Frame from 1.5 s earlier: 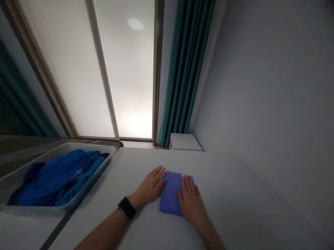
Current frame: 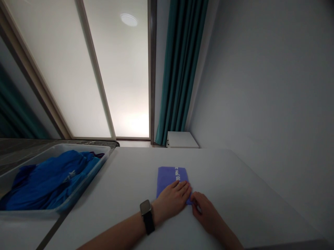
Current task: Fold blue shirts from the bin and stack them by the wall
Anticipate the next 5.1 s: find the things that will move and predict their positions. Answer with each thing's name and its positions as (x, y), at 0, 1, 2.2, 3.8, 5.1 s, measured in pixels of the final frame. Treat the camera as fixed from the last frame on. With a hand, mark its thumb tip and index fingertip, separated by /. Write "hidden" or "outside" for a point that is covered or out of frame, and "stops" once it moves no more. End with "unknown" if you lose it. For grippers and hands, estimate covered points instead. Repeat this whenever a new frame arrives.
left hand: (188, 201)/(192, 190) (190, 197)/(193, 188) (190, 189)/(184, 170) (184, 194)/(178, 168) (157, 167)/(157, 159)
right hand: (196, 206)/(192, 205) (196, 198)/(195, 202) (192, 164)/(183, 163) (185, 166)/(183, 161) (164, 182)/(163, 169)

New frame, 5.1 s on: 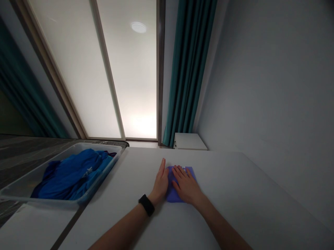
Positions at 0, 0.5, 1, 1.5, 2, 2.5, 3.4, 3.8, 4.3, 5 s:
folded purple shirt with white lettering: (181, 184) (179, 184) (183, 184) (180, 183) (183, 184) (203, 178) (234, 165) (239, 162) stops
left hand: (165, 167)/(165, 159) (169, 183)/(170, 169) (168, 192)/(173, 177) (166, 187)/(177, 189) (169, 188)/(178, 192) (190, 181)/(199, 185) (224, 169)/(233, 172) (227, 164)/(238, 167) (229, 163)/(239, 159) (231, 165)/(229, 156)
right hand: (172, 182)/(171, 170) (184, 182)/(180, 172) (197, 187)/(191, 182) (187, 203)/(181, 191) (186, 201)/(185, 201) (207, 193)/(205, 193) (246, 177)/(239, 175) (265, 177)/(258, 171) (264, 178)/(259, 172) (255, 179)/(251, 172)

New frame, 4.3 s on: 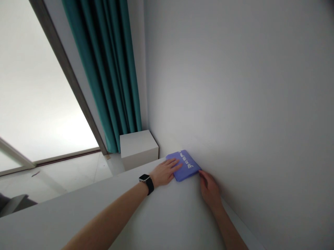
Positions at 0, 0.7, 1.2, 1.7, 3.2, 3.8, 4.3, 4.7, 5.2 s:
folded purple shirt with white lettering: (184, 165) (183, 164) (184, 165) (183, 164) (175, 182) stops
left hand: (173, 172)/(181, 164) (175, 174)/(173, 163) (179, 174)/(174, 160) (180, 174)/(175, 161) (102, 243)/(108, 221) outside outside unknown
right hand: (202, 178)/(198, 171) (196, 181)/(193, 173) (197, 182)/(193, 169) (191, 183)/(187, 172) (138, 225)/(131, 216) outside outside outside outside

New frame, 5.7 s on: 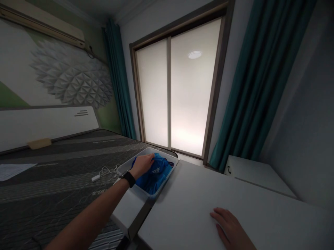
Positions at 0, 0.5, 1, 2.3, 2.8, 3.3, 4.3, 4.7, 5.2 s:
blue T-shirt with chest logos: (152, 171) (154, 182) (170, 181) (204, 204) (224, 212) (230, 203) (234, 151) (232, 175) (225, 164)
left hand: (154, 160)/(154, 159) (169, 167)/(165, 168) (162, 178)/(158, 179) (201, 164)/(194, 167) (199, 183)/(196, 185) (221, 179)/(221, 174) (212, 148)/(215, 140) (206, 163)/(208, 167) (208, 149)/(212, 152)
right hand: (217, 224)/(210, 215) (172, 173)/(169, 154) (191, 164)/(186, 164) (234, 213)/(245, 217) (275, 211)/(280, 222) (265, 202)/(263, 207) (278, 161)/(275, 159) (280, 184)/(282, 189) (263, 163)/(257, 162)

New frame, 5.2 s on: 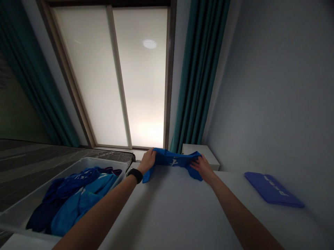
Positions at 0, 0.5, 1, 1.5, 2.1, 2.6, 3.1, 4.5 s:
blue T-shirt with chest logos: (174, 159) (178, 153) (177, 183) (178, 197) (177, 203) (177, 203) (176, 203) (176, 210)
left hand: (156, 149)/(160, 152) (154, 146)/(157, 142) (147, 197)/(151, 186) (140, 224)/(147, 206) (145, 244)/(153, 239) (148, 243)/(151, 248) (149, 247)/outside outside
right hand: (198, 154)/(195, 153) (205, 148)/(203, 152) (209, 206)/(201, 198) (218, 239)/(207, 223) (215, 249)/(205, 232) outside/(198, 240) outside/(202, 249) outside

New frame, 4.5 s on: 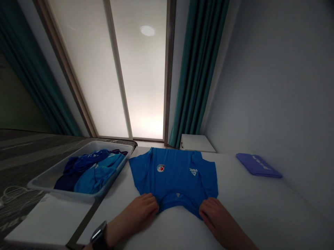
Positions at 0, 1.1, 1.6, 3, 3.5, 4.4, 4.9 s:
left hand: (156, 207)/(157, 212) (172, 198)/(173, 178) (169, 204)/(174, 183) (164, 165)/(162, 157) (151, 159)/(149, 153) (146, 145)/(145, 146) (142, 155)/(143, 154)
right hand: (202, 209)/(200, 216) (188, 190)/(190, 176) (187, 189)/(189, 176) (192, 167)/(193, 160) (191, 168)/(192, 161) (192, 170)/(194, 163) (193, 171)/(194, 163)

